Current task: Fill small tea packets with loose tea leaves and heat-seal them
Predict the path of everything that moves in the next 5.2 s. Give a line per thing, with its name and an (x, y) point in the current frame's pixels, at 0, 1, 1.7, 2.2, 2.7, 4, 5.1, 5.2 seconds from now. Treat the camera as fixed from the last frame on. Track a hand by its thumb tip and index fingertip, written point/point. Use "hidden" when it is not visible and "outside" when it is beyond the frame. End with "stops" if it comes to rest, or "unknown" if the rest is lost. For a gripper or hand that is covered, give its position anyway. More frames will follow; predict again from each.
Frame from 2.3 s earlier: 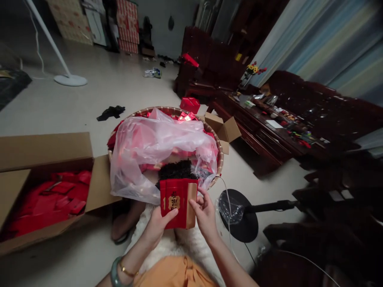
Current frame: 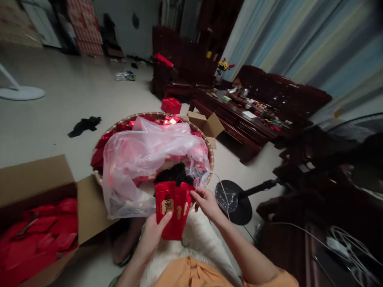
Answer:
stack of empty red tea packets: (172, 209) (149, 184) (143, 189) stops
red tea packet with gold label: hidden (179, 190) (179, 189) (180, 189) (178, 189) (173, 191) (171, 192) (170, 189)
left hand: (170, 210)/(172, 207) (145, 190)/(146, 186) (171, 194)/(172, 190) (173, 193)/(174, 189) (166, 191)/(170, 188) (160, 187)/(157, 172) (166, 198)/(168, 185) (165, 195)/(166, 183)
right hand: (191, 191)/(190, 195) (188, 179)/(186, 173) (179, 188)/(180, 190) (180, 189)/(179, 191) (186, 193)/(176, 187) (181, 181)/(175, 185) (176, 183)/(165, 195) (180, 177)/(171, 189)

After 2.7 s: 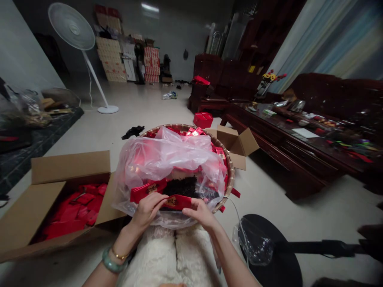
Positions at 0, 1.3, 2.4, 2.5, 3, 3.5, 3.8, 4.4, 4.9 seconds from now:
red tea packet with gold label: (177, 203) (173, 203) (171, 204) (170, 200) (168, 192) (166, 192) (167, 191) (173, 189) (172, 190)
handful of dark tea leaves: hidden hidden hidden hidden hidden (187, 189) (193, 184) (187, 178) (184, 181)
left hand: (164, 201)/(170, 199) (161, 195)/(162, 179) (167, 209)/(171, 196) (166, 205)/(170, 193) (168, 196)/(168, 184) (167, 196)/(166, 184) (169, 195)/(167, 183) (175, 192)/(174, 181) (175, 194)/(173, 181)
right hand: (181, 209)/(176, 200) (185, 195)/(178, 197) (174, 195)/(164, 205) (181, 190)/(171, 200) (191, 196)/(183, 176) (189, 195)/(183, 185) (189, 190)/(187, 180) (186, 184)/(183, 174) (187, 189)/(178, 178)

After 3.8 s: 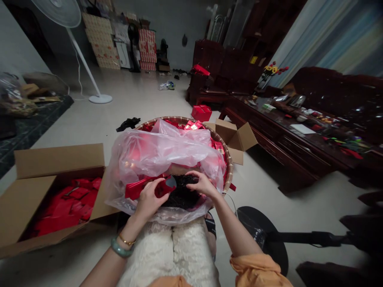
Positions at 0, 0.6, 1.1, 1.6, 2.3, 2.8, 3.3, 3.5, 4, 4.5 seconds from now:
black handheld heat sealer: hidden hidden hidden hidden hidden hidden hidden hidden (224, 201) (227, 188)
handful of dark tea leaves: (191, 180) (186, 175) (182, 178) (178, 179) (179, 179) hidden hidden hidden hidden hidden
left hand: (166, 191)/(164, 179) (173, 188)/(171, 177) (173, 191)/(170, 177) (174, 191)/(171, 179) (173, 190)/(172, 175) (170, 191)/(170, 176) stops
right hand: (187, 186)/(185, 176) (185, 181)/(181, 170) (185, 185)/(176, 174) (180, 184)/(171, 172) (193, 175)/(186, 166) (209, 179)/(206, 184) (205, 188)/(200, 185) (206, 186)/(202, 181) (223, 211)/(232, 193) (225, 195)/(234, 185)

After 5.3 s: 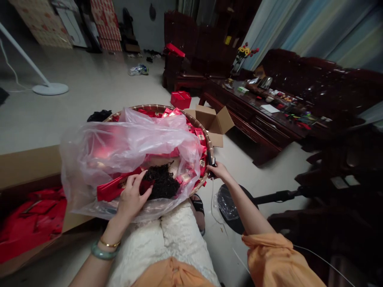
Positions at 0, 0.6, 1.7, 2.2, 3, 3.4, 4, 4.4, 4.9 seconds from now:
red tea packet with gold label: (144, 185) (143, 185) (139, 187) (149, 182) (154, 179) (150, 181) stops
handful of dark tea leaves: hidden hidden (167, 183) (167, 170) (157, 170) (150, 170) hidden hidden hidden
left hand: (150, 185)/(146, 171) (149, 185)/(145, 171) (145, 187)/(142, 178) (153, 184)/(153, 173) (156, 184)/(152, 164) (153, 184)/(144, 163) (156, 185)/(145, 164) (156, 185)/(147, 166) (157, 184)/(148, 165)

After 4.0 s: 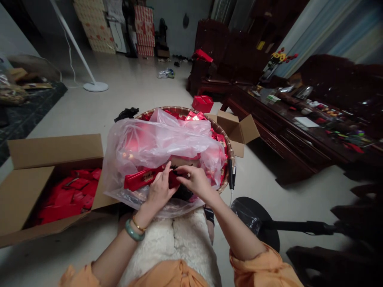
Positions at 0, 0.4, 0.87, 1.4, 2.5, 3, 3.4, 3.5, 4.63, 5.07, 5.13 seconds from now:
red tea packet with gold label: (174, 179) (174, 180) (173, 181) (175, 185) (179, 185) (182, 182) (182, 183) (182, 186) (186, 191) (204, 190) (205, 190)
left hand: (176, 184)/(169, 162) (176, 184)/(171, 164) (177, 183)/(173, 164) (178, 188)/(174, 166) (185, 186)/(182, 181) (189, 182)/(187, 177) (185, 173)/(186, 174) (187, 175)/(188, 176) (200, 185)/(196, 182) (217, 189)/(213, 185) (218, 190)/(214, 185)
right hand: (179, 176)/(176, 171) (180, 181)/(177, 173) (183, 178)/(178, 171) (181, 181)/(179, 180) (185, 172)/(187, 173) (187, 176)/(188, 176) (190, 169)/(192, 160) (186, 169)/(190, 164) (190, 167)/(194, 177) (229, 170)/(241, 167) (229, 170)/(238, 168)

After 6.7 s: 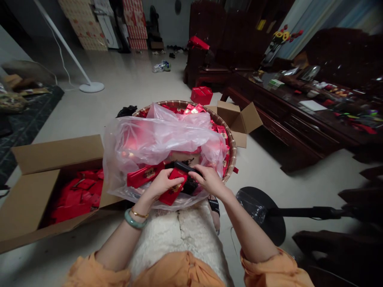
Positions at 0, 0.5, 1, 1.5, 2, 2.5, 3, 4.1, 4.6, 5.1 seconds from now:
red tea packet with gold label: (174, 186) (174, 187) (175, 187) (175, 187) (178, 187) (180, 186) (176, 163) (198, 125) (206, 111) hidden
black handheld heat sealer: (187, 169) (188, 169) (189, 170) (189, 169) (191, 170) (198, 160) (202, 166) (197, 148) (190, 163) (198, 163)
left hand: (186, 178)/(183, 177) (186, 179)/(183, 178) (187, 180)/(184, 179) (187, 179)/(185, 178) (190, 178)/(187, 177) (189, 173)/(187, 170) (171, 148)/(172, 152) unknown
right hand: (189, 173)/(191, 175) (189, 173)/(190, 175) (190, 174)/(191, 177) (192, 173)/(191, 173) (193, 173)/(191, 175) (191, 172)/(194, 160) (197, 174)/(199, 165) (197, 157)/(198, 143) (189, 171)/(189, 158) (198, 173)/(198, 158)

